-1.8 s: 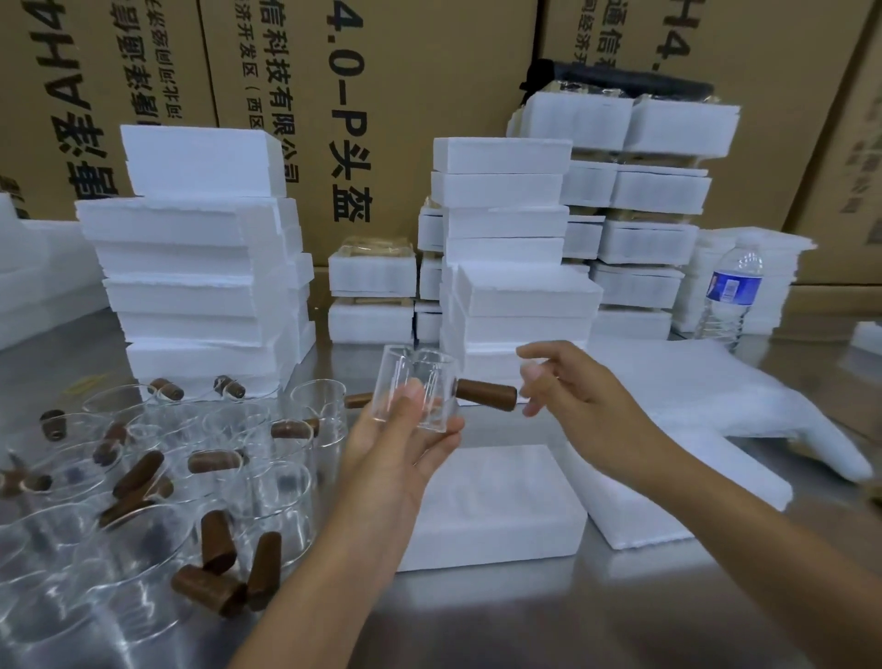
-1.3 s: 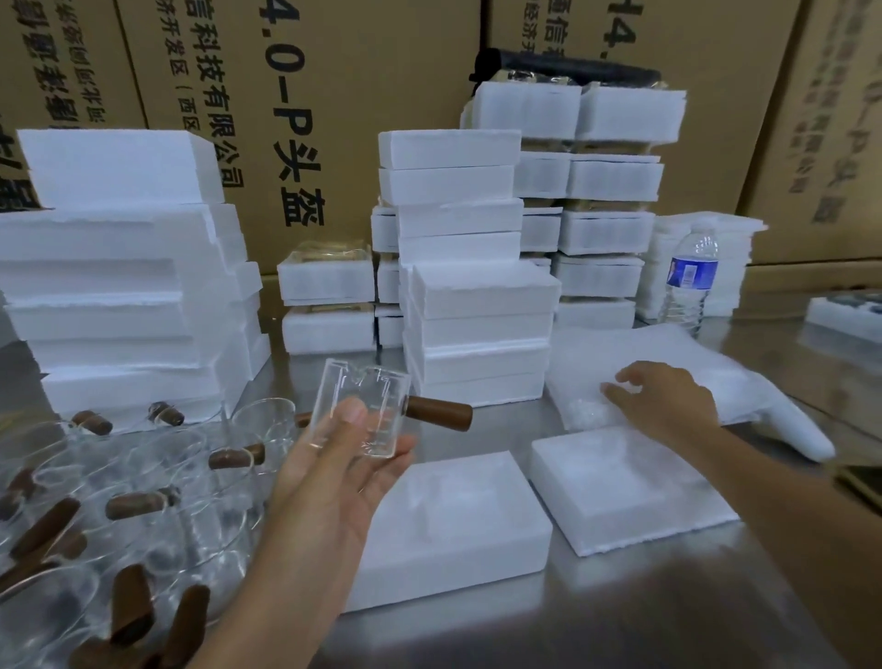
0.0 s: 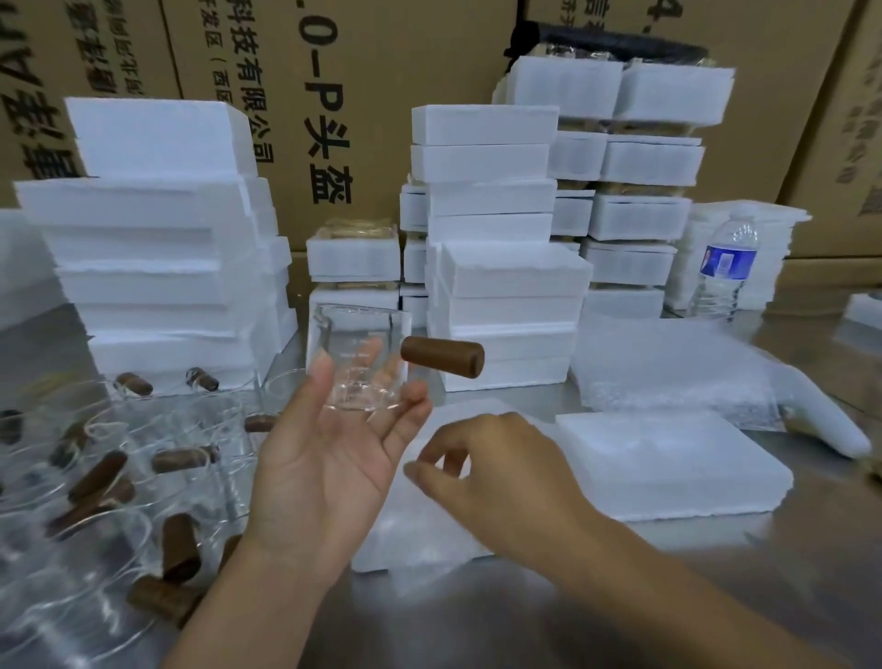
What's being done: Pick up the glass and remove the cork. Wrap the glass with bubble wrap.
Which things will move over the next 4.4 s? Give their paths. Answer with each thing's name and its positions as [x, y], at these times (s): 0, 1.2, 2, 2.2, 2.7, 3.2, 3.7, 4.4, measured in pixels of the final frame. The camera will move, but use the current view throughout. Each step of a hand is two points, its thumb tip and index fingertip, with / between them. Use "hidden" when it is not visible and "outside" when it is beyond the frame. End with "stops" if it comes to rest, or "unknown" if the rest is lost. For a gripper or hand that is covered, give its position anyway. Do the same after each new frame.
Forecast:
glass cup with wooden handle: [361, 357] [573, 309] [605, 308] [589, 311] [537, 366] [553, 339] [557, 341] [526, 365]
bubble wrap sheet: [434, 497] [476, 508] [482, 491] [492, 477] [465, 457] [484, 443] stops
left hand: [339, 357]/[391, 332] [486, 404]/[466, 373] [496, 415]/[499, 427] [492, 395]/[490, 401] [432, 368]/[441, 370] [444, 355]/[457, 351] [443, 360]/[445, 358] [444, 347]/[438, 338]
right hand: [396, 457]/[404, 457] [598, 350]/[568, 365] [607, 350]/[584, 358] [604, 357]/[581, 362] [576, 393]/[555, 408] [592, 371]/[573, 375] [607, 381]/[557, 388] [566, 390]/[551, 386]

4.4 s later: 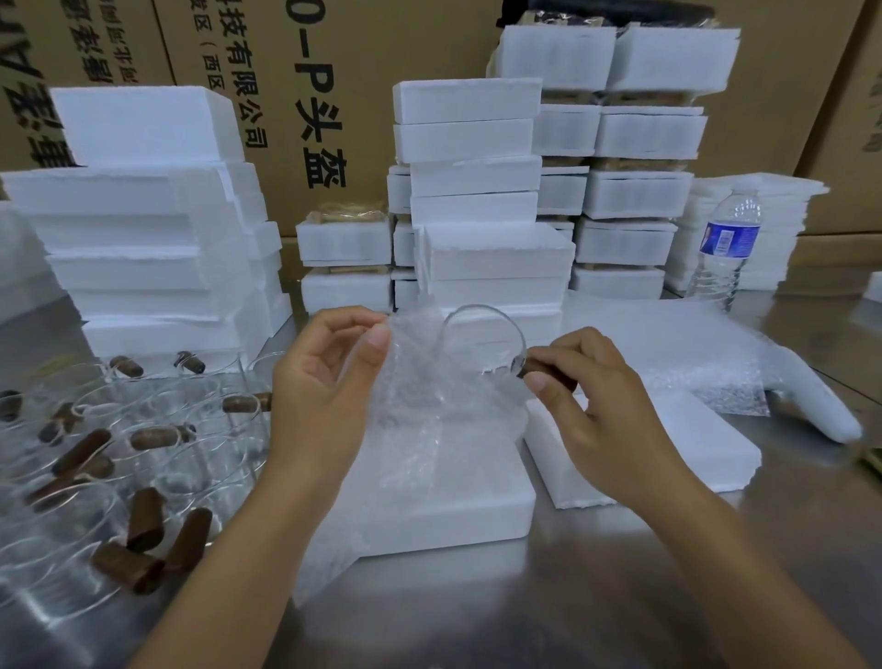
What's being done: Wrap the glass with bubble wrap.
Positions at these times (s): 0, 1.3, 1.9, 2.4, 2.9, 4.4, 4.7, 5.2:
glass cup with wooden handle: [482, 346] [507, 374] [482, 342] [457, 361] [434, 388] [394, 372] [413, 382] [458, 380]
bubble wrap sheet: [420, 421] [404, 365] [458, 343] [471, 376] [457, 384] [432, 317] [438, 324] [468, 334]
left hand: [386, 328]/[382, 319] [506, 408]/[516, 401] [424, 336]/[337, 272] [445, 370]/[435, 330] [429, 350]/[462, 343] [348, 341]/[416, 317] [369, 339]/[421, 318] [427, 368]/[450, 358]
right hand: [523, 371]/[506, 367] [467, 434]/[472, 426] [489, 427]/[461, 405] [517, 425]/[495, 392] [512, 355]/[489, 381] [517, 368]/[515, 324] [487, 392]/[472, 383] [525, 358]/[505, 388]

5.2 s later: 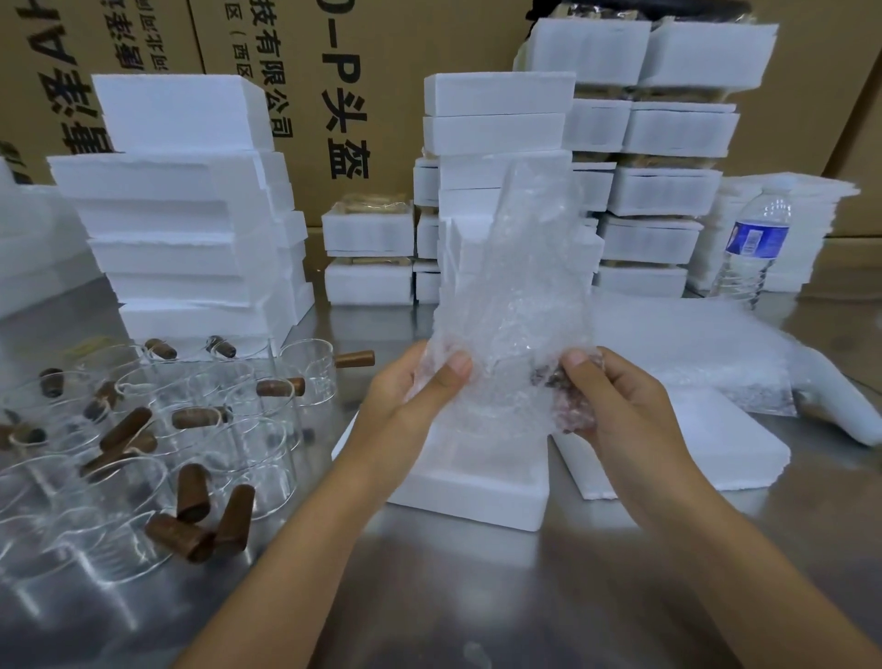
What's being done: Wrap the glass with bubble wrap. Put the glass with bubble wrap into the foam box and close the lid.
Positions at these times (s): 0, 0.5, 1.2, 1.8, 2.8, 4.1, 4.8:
glass cup with wooden handle: [496, 370] [496, 375] [488, 416] [487, 404] [491, 422] [500, 391] [570, 354]
bubble wrap sheet: [510, 324] [510, 329] [525, 372] [495, 376] [494, 422] [502, 391] [574, 354]
left hand: [469, 357]/[490, 347] [490, 390]/[481, 332] [515, 411]/[492, 408] [535, 432]/[501, 336] [550, 458]/[526, 356] [547, 428]/[485, 318] [571, 405]/[513, 334]
right hand: [561, 350]/[541, 379] [547, 360]/[523, 383] [555, 370]/[556, 355] [526, 392]/[504, 437] [519, 387]/[498, 445] [574, 339]/[532, 347] [650, 320]/[636, 351]

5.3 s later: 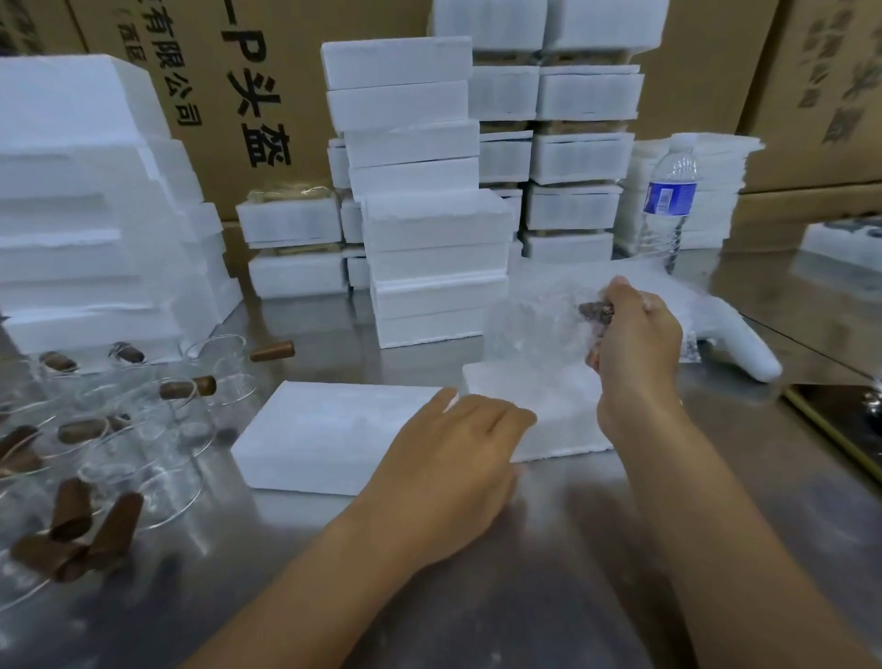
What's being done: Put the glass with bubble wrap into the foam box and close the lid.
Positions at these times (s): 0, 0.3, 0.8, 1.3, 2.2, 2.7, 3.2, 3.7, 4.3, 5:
glass cup with wooden handle: [535, 328] [492, 366] [468, 385] [466, 388] [466, 388] [466, 388] hidden hidden hidden hidden
bubble wrap sheet: [537, 328] [497, 366] [471, 385] [470, 387] [470, 387] [470, 387] hidden hidden hidden hidden
white foam box lid: [351, 437] [319, 443] [288, 457] [276, 459] [270, 227] [360, 272] [413, 339] [422, 367] [430, 374] [432, 384]
white foam box base: [558, 411] [558, 411] [558, 411] [558, 411] [506, 425] [406, 450] [406, 450] [406, 450] [406, 450] [404, 459]
left hand: [500, 477]/[518, 425] [464, 453]/[477, 436] [431, 456]/[450, 450] [436, 436]/[394, 393] [227, 252]/[203, 233] [250, 309]/[263, 273] [264, 336]/[290, 277] [333, 347]/[327, 317] [352, 349]/[337, 317] [349, 362]/[340, 327]
right hand: [615, 279]/[603, 302] [557, 298]/[549, 324] [514, 359]/[513, 376] [519, 336]/[525, 318] [549, 353]/[593, 330] [512, 274]/[507, 268] [499, 323]/[497, 329] [489, 341]/[502, 351] [491, 346]/[495, 349] [488, 358]/[487, 322]

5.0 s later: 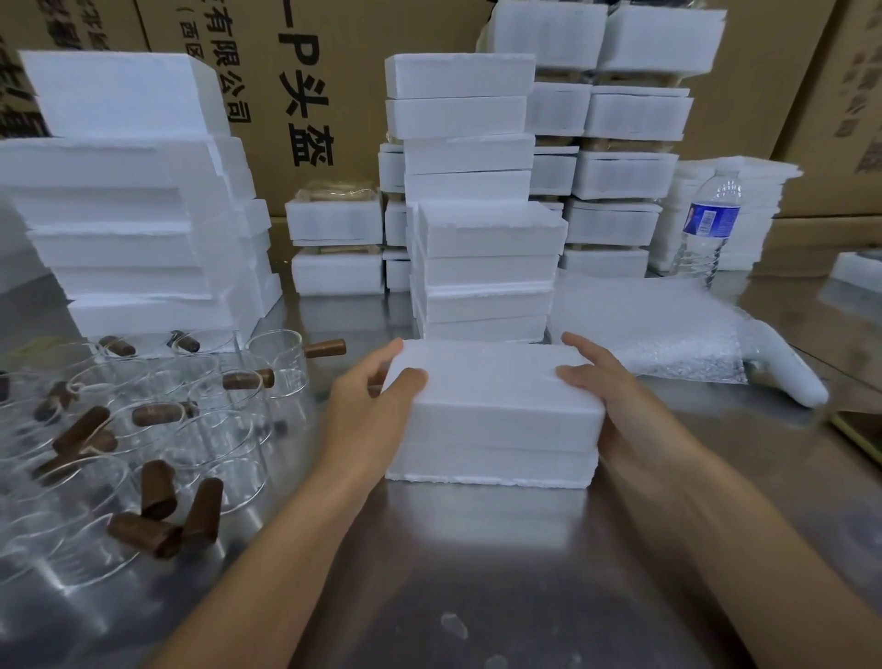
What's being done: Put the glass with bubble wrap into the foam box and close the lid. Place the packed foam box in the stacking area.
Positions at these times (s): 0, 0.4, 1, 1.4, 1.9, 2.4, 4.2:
white foam box lid: [496, 390] [494, 389] [482, 376] [460, 354] [461, 324] [521, 87] [455, 155]
white foam box base: [492, 462] [484, 461] [457, 448] [451, 423] [465, 391] [512, 137] [412, 183]
left hand: [415, 364]/[404, 330] [432, 362]/[406, 364] [425, 368]/[412, 349] [397, 349]/[400, 345] [387, 338]/[387, 315] [429, 383]/[439, 373] unknown
right hand: [551, 369]/[550, 333] [549, 369]/[538, 382] [563, 351]/[523, 352] [578, 336]/[520, 341] [527, 311]/[526, 305] [572, 59]/[581, 100] unknown

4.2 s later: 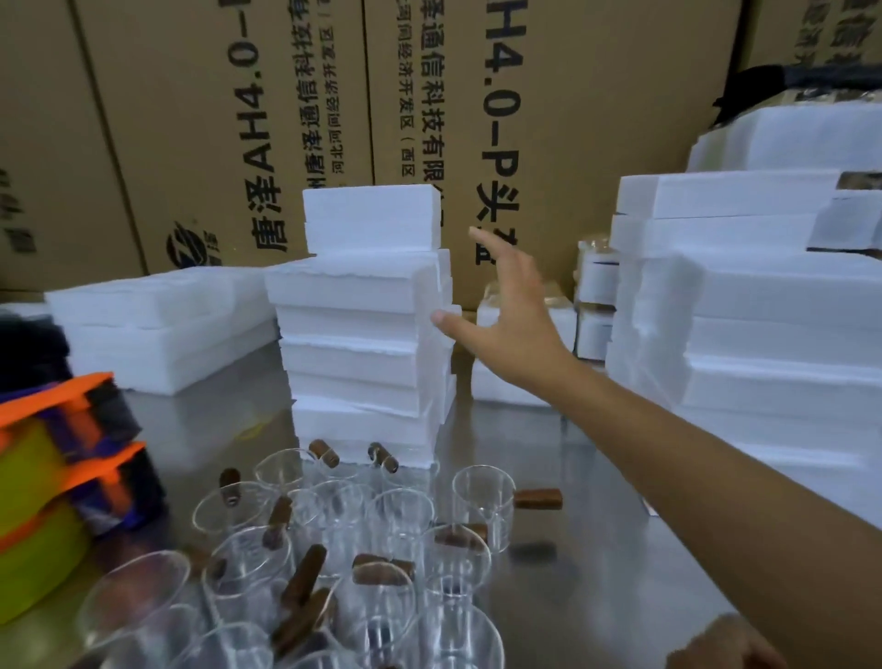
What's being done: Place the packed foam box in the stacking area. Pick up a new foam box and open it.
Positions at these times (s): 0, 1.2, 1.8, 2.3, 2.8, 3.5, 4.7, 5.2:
white foam box lid: [351, 284] hidden hidden hidden hidden outside [673, 606] outside
white foam box base: [356, 324] hidden hidden hidden hidden outside outside outside

